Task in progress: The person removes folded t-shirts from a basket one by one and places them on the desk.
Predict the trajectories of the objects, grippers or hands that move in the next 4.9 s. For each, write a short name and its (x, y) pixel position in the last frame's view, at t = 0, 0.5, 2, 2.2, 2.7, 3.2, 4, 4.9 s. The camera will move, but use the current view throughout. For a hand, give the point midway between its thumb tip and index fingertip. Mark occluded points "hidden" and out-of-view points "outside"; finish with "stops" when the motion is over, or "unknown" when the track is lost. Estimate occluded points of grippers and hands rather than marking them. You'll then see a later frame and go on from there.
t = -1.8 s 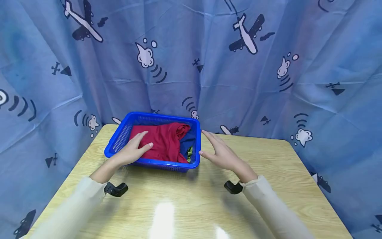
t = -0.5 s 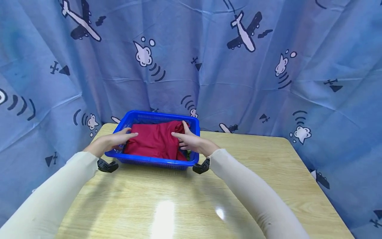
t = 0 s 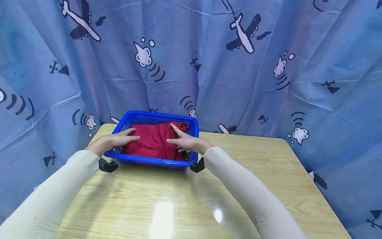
red t-shirt: (155, 141) (155, 141) (155, 139) (156, 135) (165, 126) (185, 122) (219, 122) (232, 133)
left hand: (144, 133) (150, 132) (148, 130) (147, 124) (153, 115) (171, 112) (206, 115) (220, 127)
right hand: (175, 131) (174, 131) (178, 129) (181, 124) (194, 113) (213, 109) (244, 109) (254, 119)

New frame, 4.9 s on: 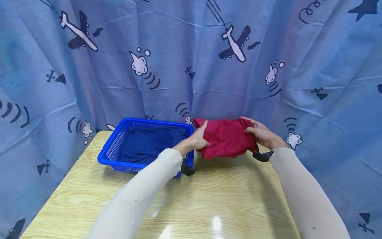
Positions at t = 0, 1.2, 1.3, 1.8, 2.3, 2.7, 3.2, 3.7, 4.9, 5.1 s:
red t-shirt: (226, 138) (219, 151) stops
navy blue t-shirt: (152, 145) (152, 145) (152, 145) (152, 145) (152, 145) (152, 145) (152, 145) (152, 145) (152, 145) (133, 144)
left hand: (214, 132) (217, 136) (217, 135) (210, 136) (192, 134) (172, 131) (156, 131) (143, 133) (140, 137) (139, 136)
right hand: (247, 124) (246, 134) (244, 132) (228, 130) (215, 130) (199, 130) (187, 134) stops

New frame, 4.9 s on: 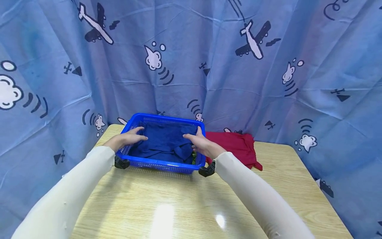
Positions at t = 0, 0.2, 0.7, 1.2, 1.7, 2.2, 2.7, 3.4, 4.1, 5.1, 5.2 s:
navy blue t-shirt: (164, 142) (163, 142) (162, 141) (161, 142) (161, 142) (160, 142) (159, 142) (161, 142) (163, 142) (165, 134) (165, 133)
left hand: (152, 132) (151, 132) (151, 130) (151, 132) (151, 132) (150, 131) (152, 133) (158, 137) (157, 133) (154, 122) (153, 121)
right hand: (198, 131) (199, 130) (191, 129) (192, 134) (195, 132) (188, 132) (183, 135) (180, 140) (184, 137) (193, 126) (193, 124)

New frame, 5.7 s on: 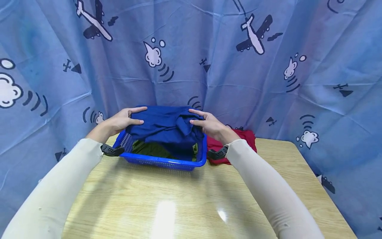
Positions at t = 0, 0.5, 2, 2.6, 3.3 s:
navy blue t-shirt: (167, 125) (169, 121) (220, 96) (246, 101) (268, 120)
left hand: (152, 115) (154, 110) (197, 80) (222, 89) (247, 113)
right hand: (196, 116) (200, 112) (258, 80) (286, 85) (305, 105)

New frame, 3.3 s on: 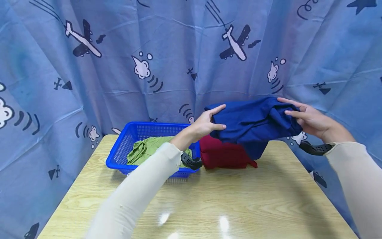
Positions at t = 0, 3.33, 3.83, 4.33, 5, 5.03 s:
navy blue t-shirt: (254, 121) (283, 180) stops
left hand: (233, 116) (265, 181) (256, 174) (246, 168) (238, 162) (238, 162)
right hand: (287, 105) (309, 176) unknown

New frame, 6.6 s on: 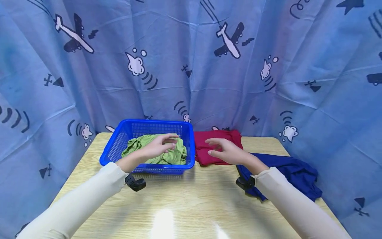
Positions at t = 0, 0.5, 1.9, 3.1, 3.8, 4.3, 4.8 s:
left hand: (184, 140) (165, 137) (144, 137) (150, 152) (149, 152) (147, 150) (146, 144)
right hand: (213, 147) (195, 142) (174, 140) (171, 148) (171, 154) (174, 152) (174, 147)

